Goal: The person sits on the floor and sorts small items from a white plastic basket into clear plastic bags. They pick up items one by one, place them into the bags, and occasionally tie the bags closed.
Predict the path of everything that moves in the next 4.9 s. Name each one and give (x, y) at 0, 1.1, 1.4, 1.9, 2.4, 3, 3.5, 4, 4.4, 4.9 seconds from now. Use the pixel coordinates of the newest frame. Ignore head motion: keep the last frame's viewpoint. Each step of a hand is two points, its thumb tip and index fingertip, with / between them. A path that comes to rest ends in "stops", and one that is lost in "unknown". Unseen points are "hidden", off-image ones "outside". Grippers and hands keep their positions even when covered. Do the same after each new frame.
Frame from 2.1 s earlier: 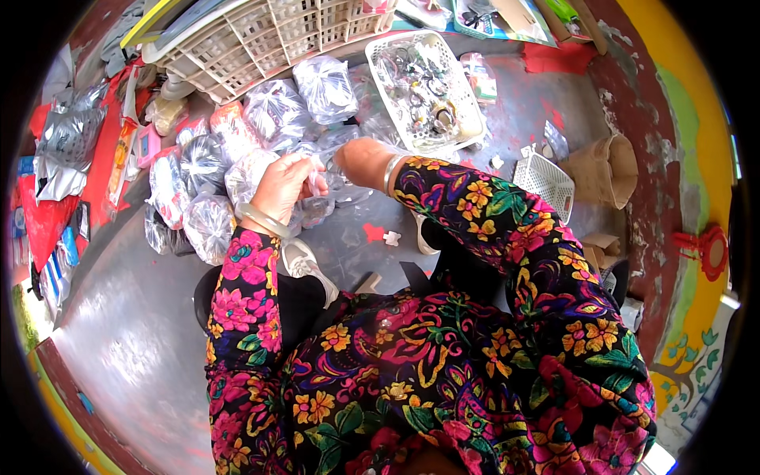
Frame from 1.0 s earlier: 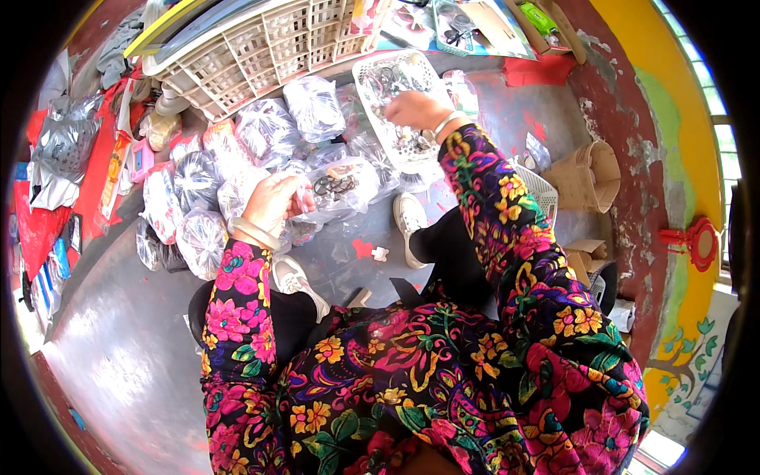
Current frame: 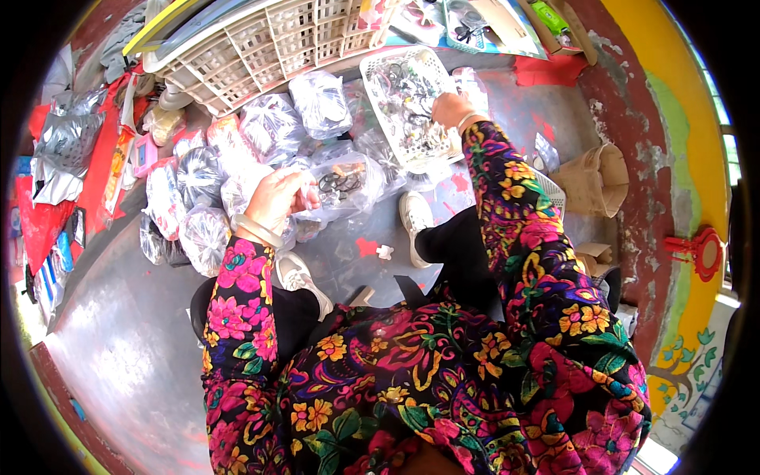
clear plastic bag of hair ties: (342, 186) (340, 202) (337, 190) (340, 183) (343, 182) (341, 185) (343, 194) (338, 203) (341, 197) (342, 195)
thin black hair tie: hidden hidden hidden (428, 107) (423, 112) (435, 112) (338, 180) stops
right hand: (438, 113)/(440, 110) (318, 193)/(323, 186) (358, 164)/(355, 169) (437, 112)/(440, 118) (420, 111)/(436, 116) (435, 107)/(443, 110) (350, 167)/(350, 168) (320, 176)/(318, 175) (351, 177)/(350, 175) (350, 174)/(348, 173)

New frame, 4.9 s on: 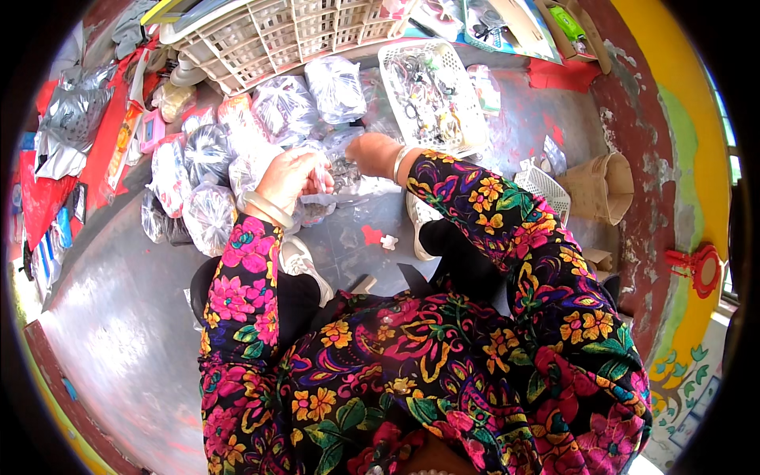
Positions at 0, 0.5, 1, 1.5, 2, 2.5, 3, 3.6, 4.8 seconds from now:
small beaded hair tie: hidden hidden hidden hidden hidden (409, 108) (407, 109) (331, 160) hidden
right hand: (361, 160)/(359, 160) (376, 144)/(377, 143) (355, 169)/(358, 167) (371, 171)/(356, 163) (426, 105)/(429, 108) (408, 115)/(418, 119) (418, 100)/(416, 104) (344, 159)/(344, 158) (392, 107)/(387, 107)

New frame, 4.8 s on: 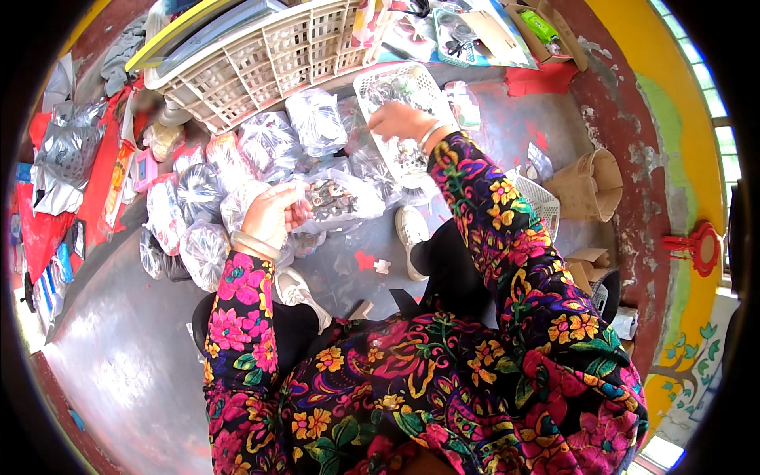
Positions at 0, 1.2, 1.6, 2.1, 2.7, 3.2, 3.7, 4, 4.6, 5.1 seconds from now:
clear plastic bag of hair ties: (337, 199) (341, 200) (332, 211) (341, 202) (347, 196) (356, 192) (360, 189) stops
hair tie with pale ornament: hidden (424, 105) (319, 191) hidden hidden hidden hidden hidden hidden hidden
left hand: (297, 189)/(308, 188) (302, 189)/(310, 190) (302, 194)/(308, 191) (304, 190)/(314, 188) (301, 190)/(310, 190) (315, 191)/(320, 191) (317, 177)/(327, 186) (318, 172)/(330, 181) (322, 176)/(333, 184) (324, 177)/(335, 184)
right hand: (374, 134)/(370, 134) (425, 96)/(423, 103) (338, 193)/(336, 190) (359, 178)/(366, 172) (393, 161)/(393, 164) (403, 152)/(399, 157) (409, 150)/(414, 142) (410, 155)/(413, 154) (414, 90)/(422, 88) (425, 100)/(428, 102)

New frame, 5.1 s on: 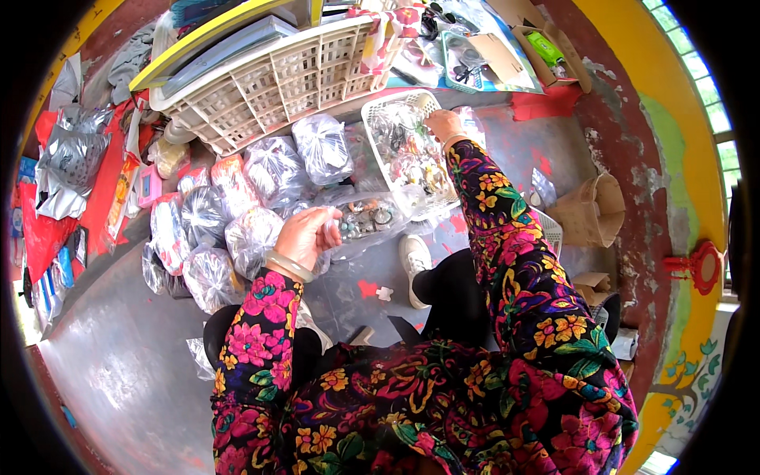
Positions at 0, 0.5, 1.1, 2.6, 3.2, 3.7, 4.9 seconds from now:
clear plastic bag of hair ties: (366, 220) (366, 222) (353, 224) (357, 240) (364, 223) (362, 222) (347, 231)
green hair tie: (424, 123) (445, 148) (353, 207) (341, 225) (347, 230) (345, 229) hidden
left hand: (328, 209)/(339, 216) (331, 205)/(341, 211) (327, 202)/(338, 204) (323, 206)/(332, 208) (316, 216)/(325, 213) stops
right hand: (426, 124)/(429, 126) (460, 138)/(456, 141) (376, 206)/(375, 200) (349, 225)/(343, 223) (405, 158)/(412, 149) (406, 169)/(414, 149) (346, 205)/(340, 217)

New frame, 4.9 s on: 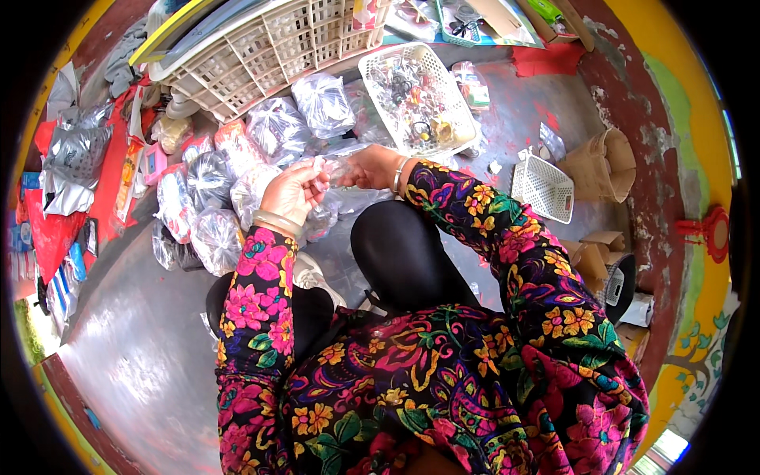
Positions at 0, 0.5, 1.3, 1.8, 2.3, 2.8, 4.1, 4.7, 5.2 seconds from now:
clear plastic bag of hair ties: (347, 182) (361, 176) (363, 172) (365, 171) (365, 176) (341, 196) (358, 175) (345, 186) (345, 186)
olive brown hair tie: hidden (417, 133) (417, 133) (419, 143) (362, 152) hidden hidden hidden hidden
hair tie with yellow ornament: hidden hidden hidden hidden hidden (431, 134) (434, 133) (339, 181) (336, 178)
right hand: (346, 160)/(341, 173) (447, 119)/(441, 116) (429, 126)/(431, 122) (425, 139)/(436, 137) (388, 143)/(383, 138) (337, 180)/(334, 180) (448, 121)/(449, 122) (360, 164)/(360, 168) (356, 157)/(357, 157)

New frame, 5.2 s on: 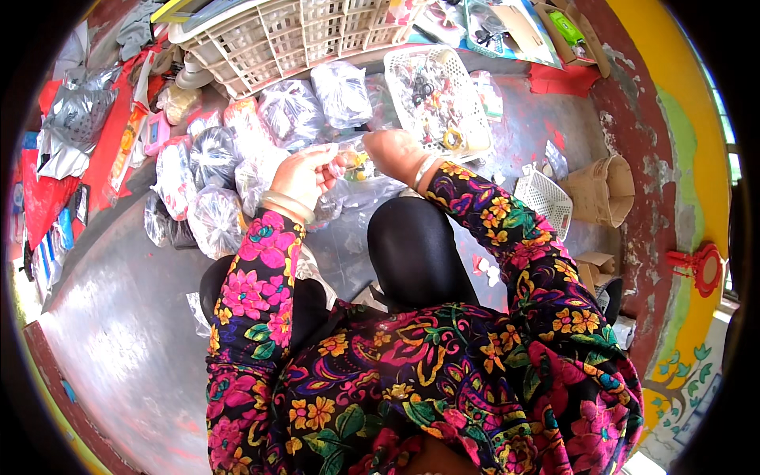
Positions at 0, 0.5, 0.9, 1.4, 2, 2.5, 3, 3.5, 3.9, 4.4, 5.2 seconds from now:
clear plastic bag of hair ties: (363, 177) (363, 186) (364, 182) (381, 169) (381, 168) (378, 168) (364, 187) (370, 183) (373, 185) (386, 171) (380, 173)
hair tie with yellow ornament: (357, 167) (360, 165) (363, 163) (368, 159) (370, 157) (363, 161) hidden hidden hidden hidden hidden
yellow coil hair tie: (452, 140) (452, 140) (452, 140) (452, 140) (457, 138) (426, 141) (356, 175) (359, 174) (359, 174) (374, 170) (368, 173)
left hand: (329, 150)/(338, 150) (335, 153)/(342, 154) (333, 153)/(340, 150) (330, 155)/(336, 151) (334, 155)/(338, 149) (330, 156)/(336, 151) (333, 154)/(339, 151) (330, 152)/(337, 149) (334, 148)/(338, 151) (341, 166)/(343, 162) (335, 159)/(340, 168)
right hand: (374, 150)/(375, 150) (358, 177)/(340, 166) (365, 170)/(348, 160) (467, 131)/(455, 117) (464, 134)/(464, 128) (440, 142)/(436, 139) (366, 171)/(370, 172) (369, 162)/(369, 159) (365, 178)/(360, 178) (431, 95)/(430, 97) (425, 91)/(422, 97)

